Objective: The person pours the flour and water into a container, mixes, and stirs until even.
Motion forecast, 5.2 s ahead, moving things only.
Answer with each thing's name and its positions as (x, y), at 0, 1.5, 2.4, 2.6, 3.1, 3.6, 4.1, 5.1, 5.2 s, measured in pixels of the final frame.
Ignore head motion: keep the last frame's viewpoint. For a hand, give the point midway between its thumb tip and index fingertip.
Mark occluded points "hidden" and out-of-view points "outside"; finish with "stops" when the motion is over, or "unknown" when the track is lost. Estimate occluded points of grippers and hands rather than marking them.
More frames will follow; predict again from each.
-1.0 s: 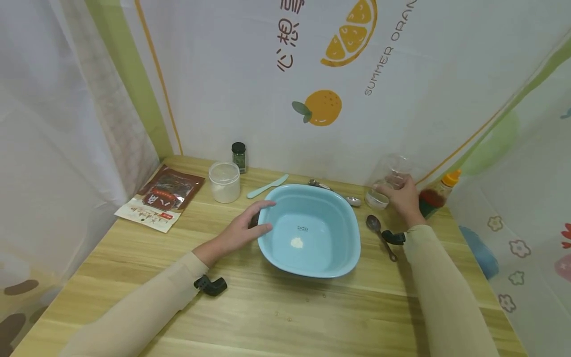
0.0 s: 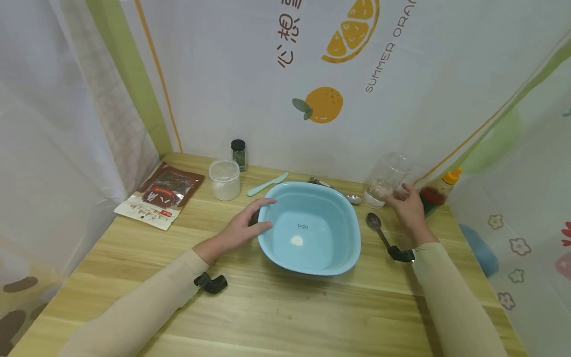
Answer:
dark brown spoon: (381, 234) (381, 234) (378, 225) (378, 223) (382, 211) (379, 199) (349, 204) (321, 224) (321, 224)
right hand: (396, 187) (387, 245) (387, 232) (388, 228) (393, 215) (391, 201) (359, 203) (324, 223) (324, 223)

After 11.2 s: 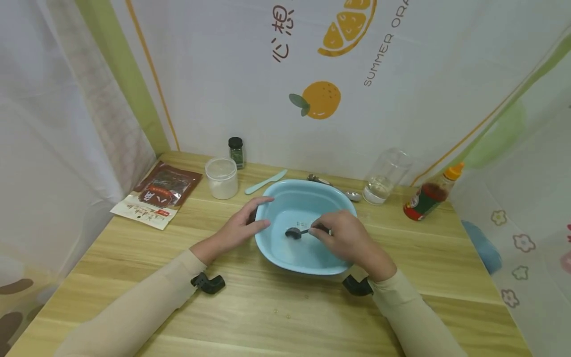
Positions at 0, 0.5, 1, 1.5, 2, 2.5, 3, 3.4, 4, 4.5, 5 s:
dark brown spoon: (306, 231) (310, 229) (308, 240) (317, 231) (308, 232) (306, 237) (309, 230) (298, 228) (304, 215) (293, 224) (295, 219)
right hand: (311, 232) (315, 231) (311, 241) (321, 230) (315, 231) (311, 237) (313, 234) (304, 229) (307, 215) (296, 223) (299, 218)

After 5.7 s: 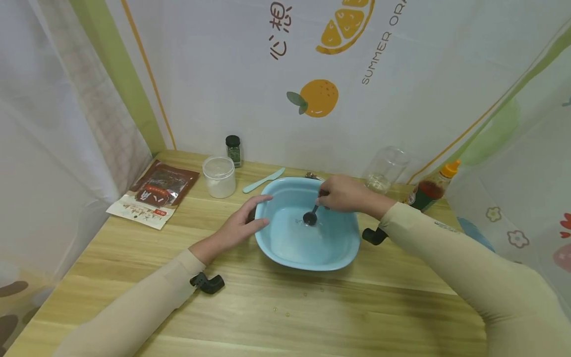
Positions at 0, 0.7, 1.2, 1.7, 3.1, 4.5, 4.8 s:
dark brown spoon: (316, 207) (325, 205) (330, 212) (328, 217) (327, 204) (313, 210) (308, 223)
right hand: (317, 205) (329, 205) (331, 212) (329, 217) (329, 202) (318, 207) (313, 217)

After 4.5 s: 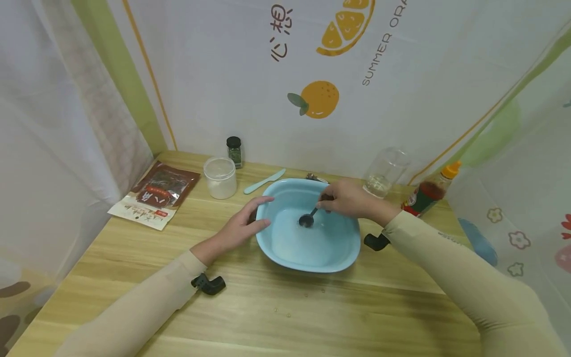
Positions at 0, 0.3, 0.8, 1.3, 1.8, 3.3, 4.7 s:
dark brown spoon: (314, 211) (309, 223) (307, 220) (311, 215) (316, 216) (293, 214) (303, 222)
right hand: (319, 208) (313, 218) (311, 215) (314, 213) (317, 213) (295, 213) (305, 220)

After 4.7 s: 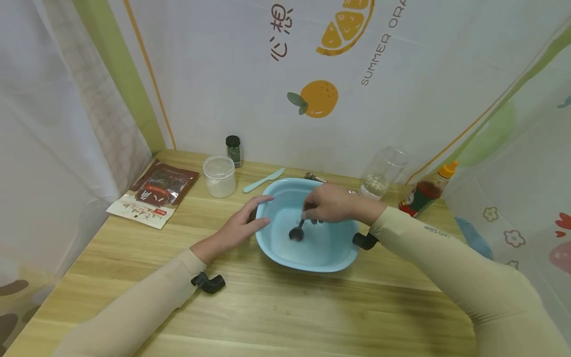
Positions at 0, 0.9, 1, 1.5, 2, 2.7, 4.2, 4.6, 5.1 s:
dark brown spoon: (302, 221) (306, 208) (300, 211) (294, 230) (300, 206) (299, 216) (325, 224) (301, 230) (321, 210)
right hand: (304, 218) (306, 208) (301, 212) (297, 227) (301, 206) (302, 215) (327, 221) (307, 229) (322, 210)

